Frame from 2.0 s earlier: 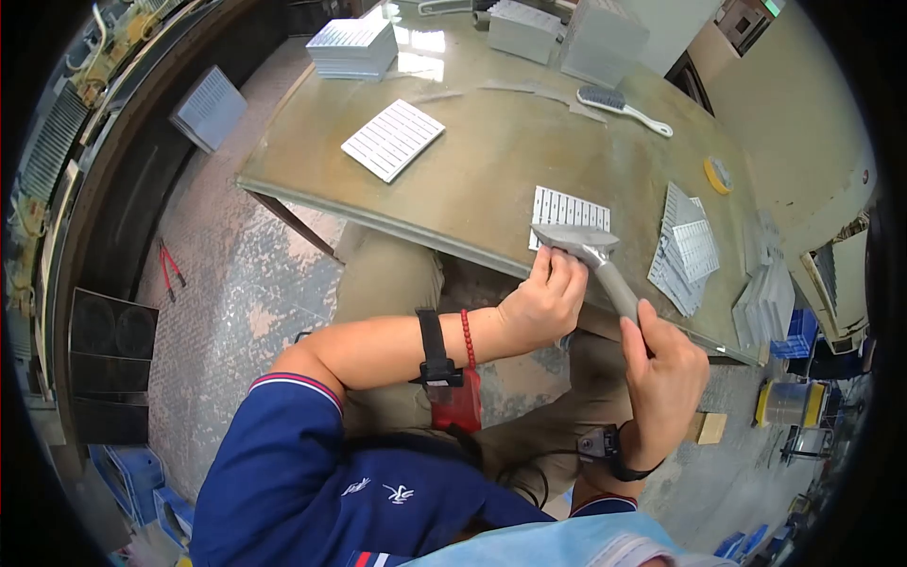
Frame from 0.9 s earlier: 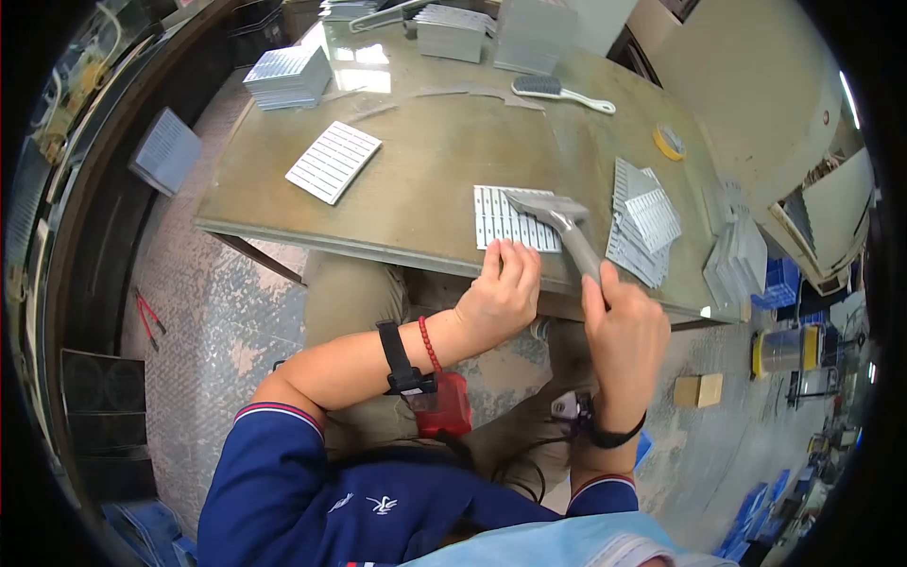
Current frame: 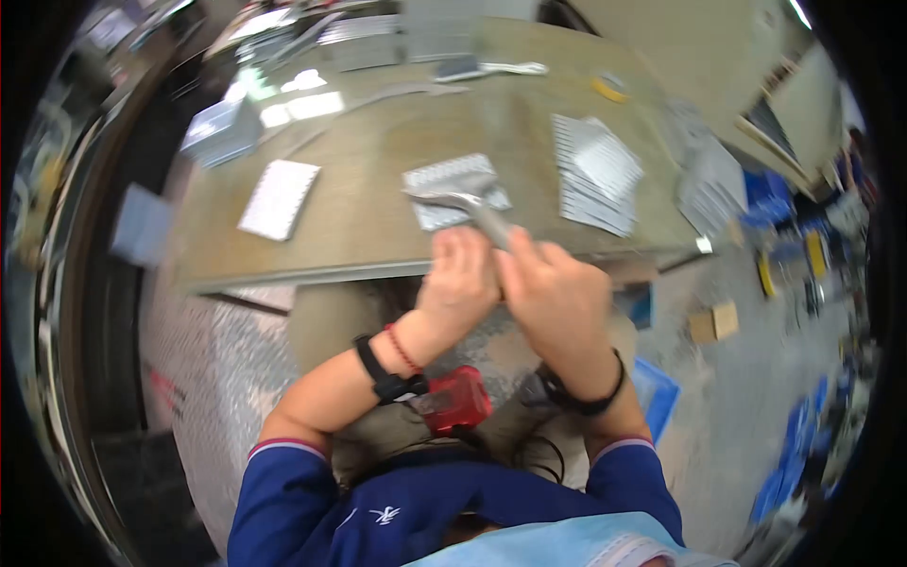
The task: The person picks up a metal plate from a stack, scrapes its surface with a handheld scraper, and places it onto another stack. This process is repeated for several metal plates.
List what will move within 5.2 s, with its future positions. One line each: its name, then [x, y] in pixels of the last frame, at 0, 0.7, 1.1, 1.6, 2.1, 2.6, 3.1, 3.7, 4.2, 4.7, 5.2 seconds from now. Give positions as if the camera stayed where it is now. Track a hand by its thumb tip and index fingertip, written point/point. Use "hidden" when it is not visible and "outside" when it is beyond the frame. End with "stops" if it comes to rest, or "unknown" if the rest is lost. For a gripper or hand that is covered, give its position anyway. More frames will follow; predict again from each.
metal scraper with grey handle: [483, 217] [470, 202] [505, 197] [656, 127] [719, 153] [722, 161] [693, 147] [634, 124] [538, 236] [535, 244] [528, 250]
slotted metal plate: [456, 191] [456, 197] [455, 197] [473, 219] [608, 149] [593, 160] stops
slotted metal plate: [279, 198] [279, 198] [279, 198] [279, 198] [279, 198] [287, 182] [324, 159] [415, 199] [423, 203] stops
left hand: [483, 274]/[474, 242] [477, 265]/[473, 234] [473, 263]/[474, 228] [437, 269]/[455, 221] [607, 181]/[614, 168] [313, 211]/[265, 180] [334, 197]/[291, 166] [408, 236]/[402, 204] [418, 222]/[397, 182] [411, 219]/[390, 179] [411, 219]/[390, 182]
right hand: [506, 261]/[517, 236] [492, 241]/[507, 220] [516, 232]/[534, 216] [673, 180]/[662, 160] [710, 205]/[704, 193] [726, 212]/[705, 184] [699, 199]/[679, 176] [658, 192]/[643, 167] [588, 269]/[592, 237] [582, 283]/[586, 250] [571, 297]/[576, 265]

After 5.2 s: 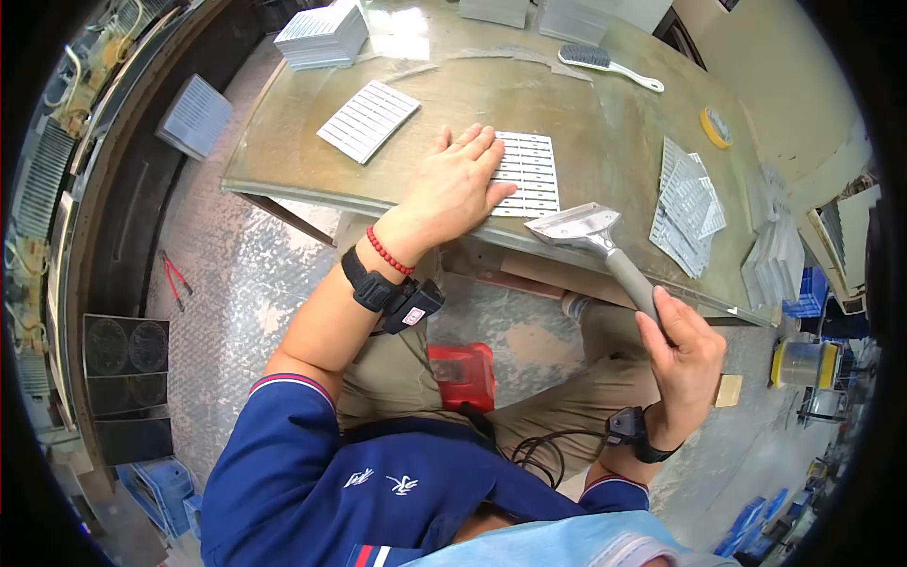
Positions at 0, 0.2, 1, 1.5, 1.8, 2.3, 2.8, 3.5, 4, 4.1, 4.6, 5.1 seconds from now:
metal scraper with grey handle: [618, 262] [608, 255] [597, 167] [604, 262] [604, 234] [588, 168] [634, 168] [623, 218] [599, 180] [597, 164] [585, 162] [591, 193]
left hand: [508, 187]/[497, 142] [510, 188]/[498, 144] [507, 183]/[498, 143] [498, 179]/[492, 141] [497, 179]/[492, 141] [497, 180]/[492, 141] [573, 205]/[544, 159] [553, 263]/[559, 211] [541, 241]/[554, 199] [542, 241]/[555, 200] [544, 242]/[554, 202] [547, 251]/[554, 213]
right hand: [641, 322]/[657, 294] [632, 312]/[649, 285] [622, 206]/[635, 187] [633, 318]/[645, 285] [631, 289]/[643, 258] [617, 211]/[627, 187] [652, 222]/[662, 203] [647, 269]/[662, 247] [617, 224]/[630, 211] [615, 203]/[628, 195] [610, 203]/[621, 183] [622, 236]/[633, 209]

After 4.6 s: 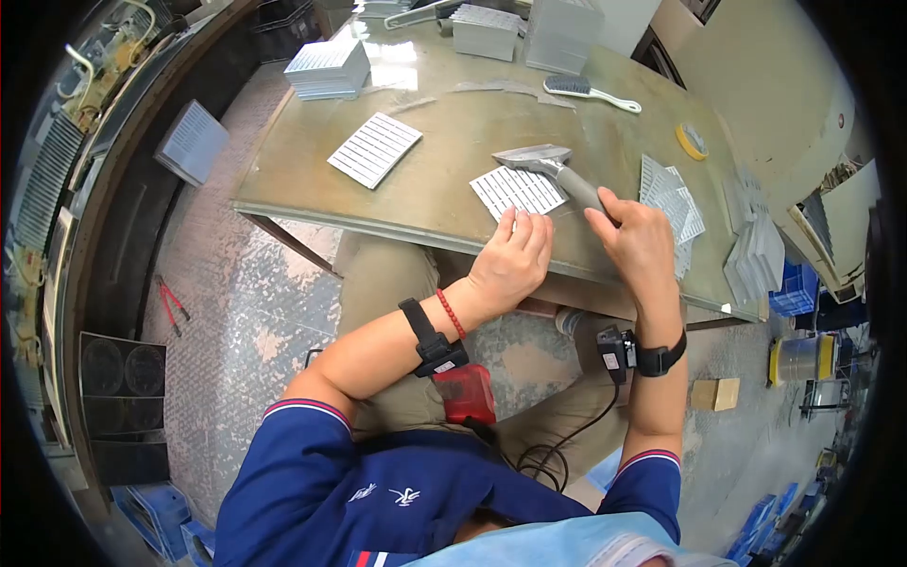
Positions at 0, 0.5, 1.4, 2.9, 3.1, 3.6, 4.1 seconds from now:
metal scraper with grey handle: [570, 180] [576, 206] [577, 217] [556, 217] [553, 201] [568, 183] [585, 176]
right hand: [594, 214]/[602, 196] [605, 242]/[614, 217] [612, 254]/[616, 226] [582, 256]/[590, 229] [576, 239]/[586, 214] [585, 219]/[599, 203] [606, 205]/[615, 190]

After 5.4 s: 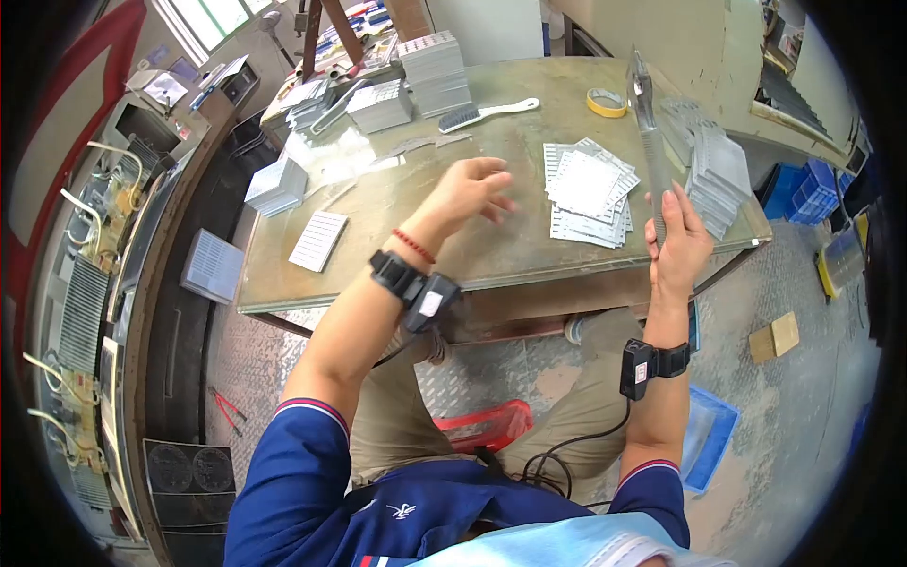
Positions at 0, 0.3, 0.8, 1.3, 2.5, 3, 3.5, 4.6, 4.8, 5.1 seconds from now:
metal scraper with grey handle: [652, 146] [638, 138] [608, 150] [595, 156] [533, 238] [518, 265] [499, 245] [494, 271] [485, 258] [467, 228]
slotted metal plate: [317, 240] [317, 240] [323, 234] [416, 228] [424, 239] stops
left hand: [511, 176]/[508, 175] [345, 222]/[309, 201] [324, 253]/[294, 231] [421, 257]/[384, 219] [416, 254]/[400, 220] [419, 257]/[404, 225] unknown
right hand: [664, 195]/[665, 180] [658, 194]/[656, 180] [632, 198]/[633, 181] [619, 204]/[623, 184] [570, 273]/[571, 244] [556, 300]/[550, 270] [535, 275]/[533, 247] [533, 304]/[526, 274] [522, 290]/[518, 261] [500, 250]/[501, 228]

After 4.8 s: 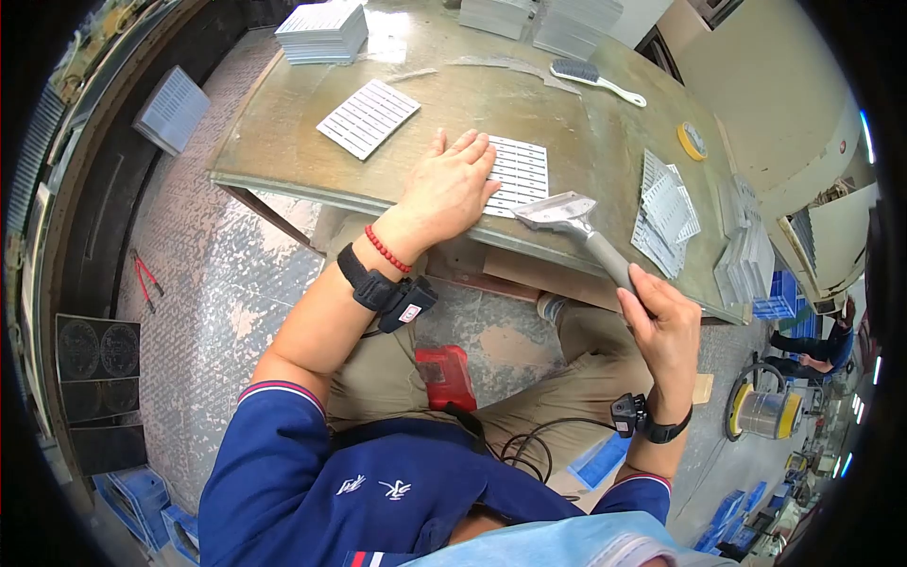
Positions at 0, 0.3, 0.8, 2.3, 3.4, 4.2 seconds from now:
metal scraper with grey handle: [598, 245] [591, 204] [601, 194] [570, 237] [555, 190] [568, 162]
left hand: [493, 182]/[489, 148] [493, 182]/[489, 148] [493, 182]/[487, 148] [486, 171]/[489, 154] [545, 292]/[539, 229] [537, 293]/[533, 227]
right hand: [623, 296]/[633, 269] [619, 247]/[627, 226] [628, 237]/[637, 214] [600, 283]/[609, 256] [586, 233]/[593, 209] [592, 192]/[600, 174]

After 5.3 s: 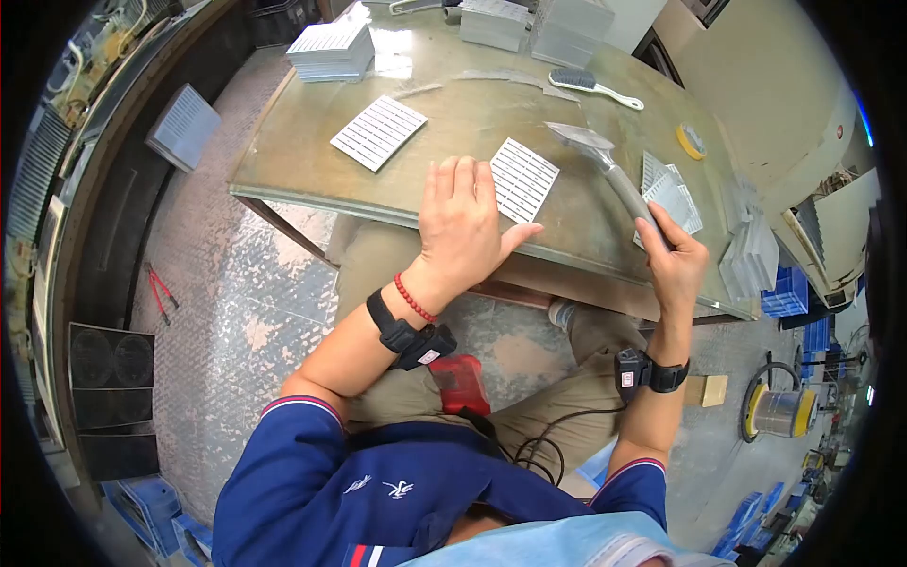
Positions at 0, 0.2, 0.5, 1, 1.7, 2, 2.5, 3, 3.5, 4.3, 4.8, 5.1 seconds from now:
metal scraper with grey handle: [618, 179] [614, 176] [634, 189] [628, 196] [623, 198] [660, 190] [634, 207] [629, 212] [646, 197] [705, 194] [726, 205] [711, 193]
slotted metal plate: [519, 180] [519, 177] [517, 168] [516, 180] [526, 191] [532, 196] [514, 188] [475, 143] [524, 170] [582, 195] [670, 207] [670, 207]
left hand: [532, 225]/[486, 167] [521, 220]/[483, 168] [501, 207]/[482, 143] [483, 174]/[484, 165] [500, 188]/[499, 173] [495, 197]/[498, 184] [477, 179]/[480, 166] [431, 135]/[434, 120] [478, 170]/[488, 159] [550, 195]/[562, 187] [592, 167]/[576, 145] [385, 161]/[338, 119]
right hand: [641, 224]/[651, 206] [637, 221]/[647, 205] [652, 235]/[660, 218] [648, 243]/[657, 223] [646, 245]/[660, 224] [675, 238]/[682, 223] [658, 260]/[670, 235] [653, 263]/[663, 239] [664, 249]/[674, 227] [710, 247]/[717, 231] [729, 257]/[733, 244] [715, 248]/[720, 234]

